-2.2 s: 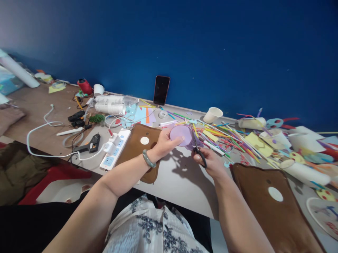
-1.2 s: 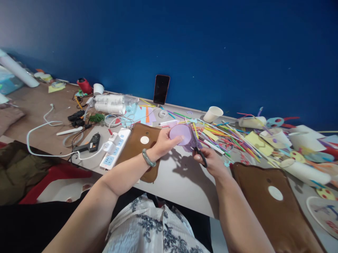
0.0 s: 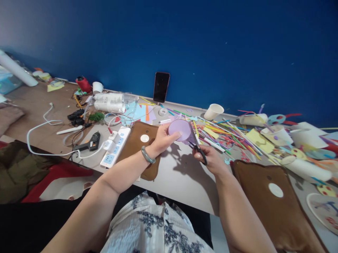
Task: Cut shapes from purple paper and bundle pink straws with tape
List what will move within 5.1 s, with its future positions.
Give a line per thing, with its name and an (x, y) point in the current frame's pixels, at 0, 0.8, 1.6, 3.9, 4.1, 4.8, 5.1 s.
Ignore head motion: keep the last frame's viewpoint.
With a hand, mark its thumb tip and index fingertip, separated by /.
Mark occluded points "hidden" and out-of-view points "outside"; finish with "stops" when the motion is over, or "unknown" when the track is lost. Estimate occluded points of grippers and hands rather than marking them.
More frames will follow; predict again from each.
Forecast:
black-handled scissors: (196, 147) (197, 147) (206, 137) hidden (224, 141) (189, 144) (189, 144)
large purple paper circle: (179, 130) (179, 128) (181, 126) (177, 153) stops
purple paper sheet with small drawn circles: (186, 141) (186, 141) (186, 141) (189, 136) (190, 135) (175, 119) (176, 122)
left hand: (185, 132)/(181, 133) (183, 130)/(177, 133) (183, 131)/(177, 134) (192, 141)/(190, 138) (193, 141)/(191, 139) (181, 124)/(176, 125) (184, 128)/(180, 129)
right hand: (191, 155)/(196, 157) (190, 154)/(197, 157) (198, 142)/(201, 150) unknown

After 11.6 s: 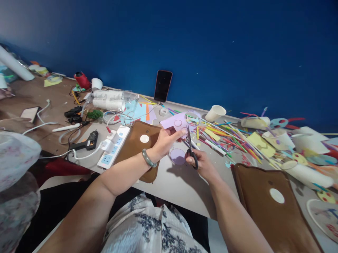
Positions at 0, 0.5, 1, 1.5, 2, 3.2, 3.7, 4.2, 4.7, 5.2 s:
purple paper sheet with small drawn circles: (178, 122) (181, 123) (182, 124) (182, 124) (184, 124) (185, 123) (186, 123) (185, 123) (185, 126) (187, 129)
left hand: (186, 129)/(183, 130) (191, 134)/(185, 139) (191, 135)/(186, 139) (191, 135)/(185, 139) (190, 135)/(183, 139) (188, 134)/(179, 140) (188, 134)/(177, 140) (189, 132)/(180, 139) (189, 134)/(180, 140) (189, 139)/(181, 144)
right hand: (183, 156)/(189, 161) (183, 157)/(188, 161) (184, 158)/(190, 162) (184, 158)/(190, 162) (185, 159)/(191, 162) (185, 161)/(192, 163) (185, 161)/(193, 163) (185, 162)/(192, 163) (188, 165)/(195, 165) (195, 167)/(196, 167)

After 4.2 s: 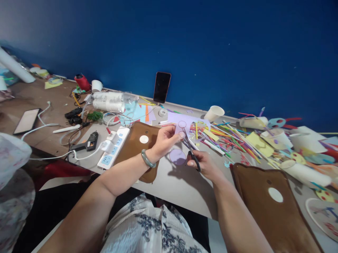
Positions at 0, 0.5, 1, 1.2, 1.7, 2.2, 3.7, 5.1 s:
purple paper sheet with small drawn circles: (183, 123) (183, 127) (185, 130) (186, 130) (186, 130) (188, 130) (193, 129) (196, 129)
left hand: (187, 132)/(179, 139) (187, 134)/(179, 140) (188, 139)/(180, 144) (189, 139)/(180, 144) (188, 139)/(179, 143) (192, 142)/(180, 145) stops
right hand: (184, 161)/(191, 163) (186, 165)/(193, 165) (193, 166)/(195, 166) stops

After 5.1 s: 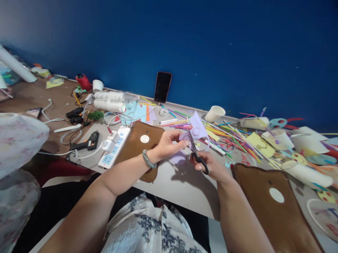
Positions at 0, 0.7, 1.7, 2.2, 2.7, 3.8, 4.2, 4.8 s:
purple paper sheet with small drawn circles: (197, 129) (202, 130) (201, 132) (204, 136) stops

